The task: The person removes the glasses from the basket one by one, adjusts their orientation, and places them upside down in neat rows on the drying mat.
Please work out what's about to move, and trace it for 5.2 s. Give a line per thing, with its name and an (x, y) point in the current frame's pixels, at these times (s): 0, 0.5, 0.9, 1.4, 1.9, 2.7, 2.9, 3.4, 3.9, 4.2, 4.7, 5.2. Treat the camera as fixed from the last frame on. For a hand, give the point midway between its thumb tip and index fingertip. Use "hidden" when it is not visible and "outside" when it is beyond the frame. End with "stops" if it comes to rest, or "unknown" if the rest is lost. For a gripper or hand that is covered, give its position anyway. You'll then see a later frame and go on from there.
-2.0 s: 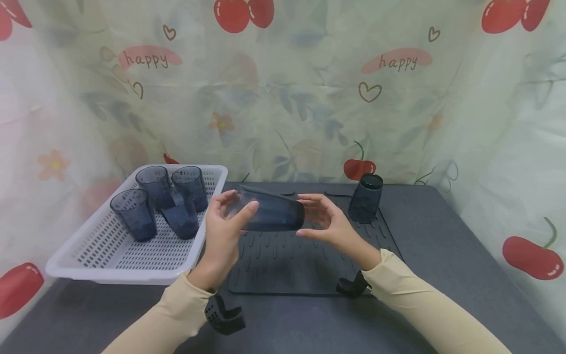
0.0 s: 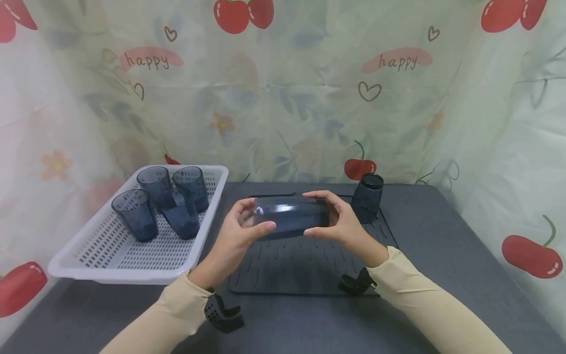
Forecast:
dark blue translucent glass: (289, 216) (292, 225) (301, 222) (309, 222) (312, 222) (315, 224) (315, 224) (316, 223) (319, 216) (322, 210) (325, 204) (326, 198)
left hand: (269, 211) (280, 227) (281, 228) (251, 217) (218, 220) (201, 220) stops
right hand: (302, 211) (309, 206) (312, 201) (317, 201) (319, 201) (321, 202) (322, 202) (323, 201) (324, 197) (327, 192) (330, 185) (328, 181)

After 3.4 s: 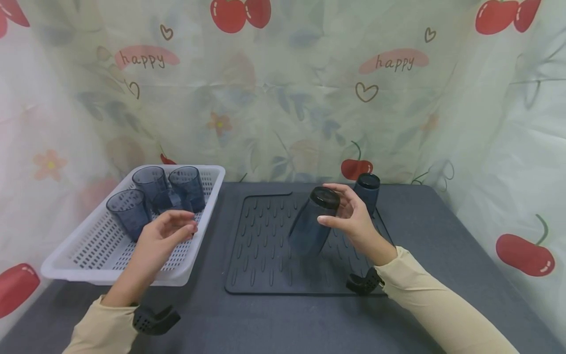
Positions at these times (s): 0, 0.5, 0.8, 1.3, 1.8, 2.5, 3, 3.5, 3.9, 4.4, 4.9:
dark blue translucent glass: (314, 222) (316, 215) (319, 209) (322, 203) (323, 197) (322, 191) (324, 192) (324, 193) (323, 195) stops
right hand: (320, 201) (322, 196) (324, 191) (327, 184) (326, 181) (322, 176) (324, 177) (325, 177) (321, 179) stops

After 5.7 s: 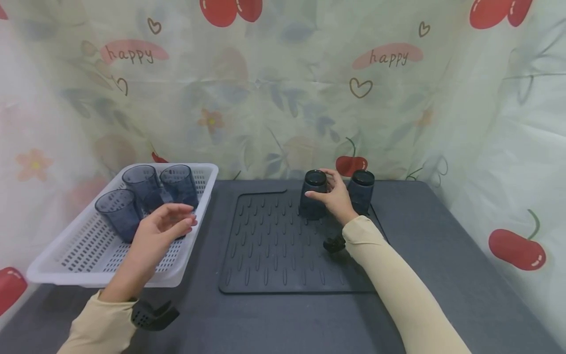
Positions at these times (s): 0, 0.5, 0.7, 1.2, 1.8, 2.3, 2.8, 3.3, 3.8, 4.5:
left hand: (196, 213) (196, 210) (196, 207) (185, 195) (150, 173) (127, 169) (112, 175) (106, 178) (113, 180) (117, 183)

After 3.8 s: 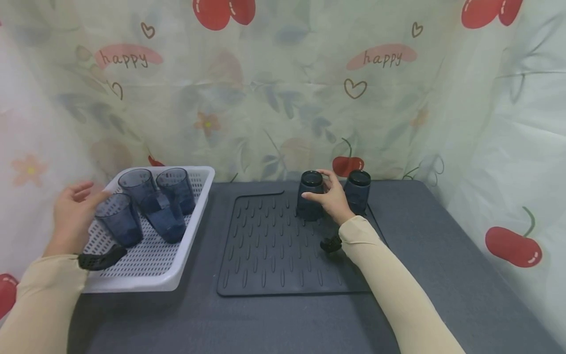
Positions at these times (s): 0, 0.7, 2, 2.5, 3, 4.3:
left hand: (109, 184) (113, 188) (120, 193) (122, 195) (123, 197) (124, 203)

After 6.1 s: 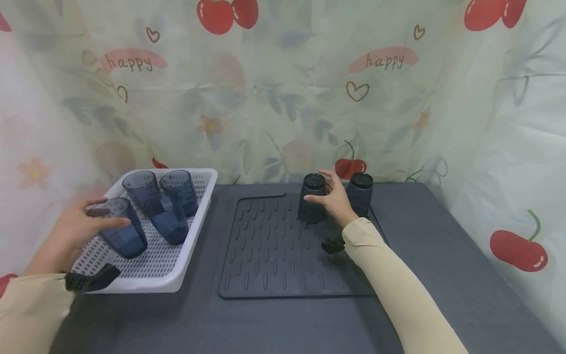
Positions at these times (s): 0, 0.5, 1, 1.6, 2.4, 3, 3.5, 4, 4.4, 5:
dark blue translucent glass: (120, 227) (123, 226) (125, 215) (131, 201) (180, 200) (221, 208) (246, 218) (260, 222) (265, 225) (269, 224)
left hand: (123, 207) (128, 203) (130, 192) (125, 187) (163, 190) (200, 202) (224, 213) (239, 218) (243, 219) (246, 218)
right hand: (311, 183) (313, 179) (318, 175) (321, 176) (320, 173) (305, 192) (292, 208) (283, 221) stops

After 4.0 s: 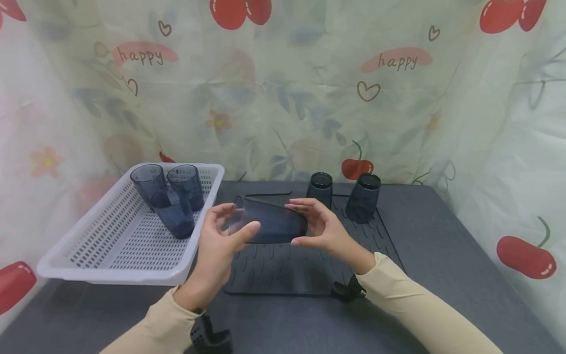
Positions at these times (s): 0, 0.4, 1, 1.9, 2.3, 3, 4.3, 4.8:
dark blue translucent glass: (268, 220) (273, 224) (277, 222) (285, 222) (287, 225) (298, 218) (288, 198) (283, 190)
left hand: (247, 215) (251, 216) (254, 215) (265, 222) (272, 229) (273, 265) (283, 279) (281, 278)
right hand: (290, 220) (288, 223) (290, 222) (303, 211) (306, 207) (310, 199) (289, 182) (285, 176)

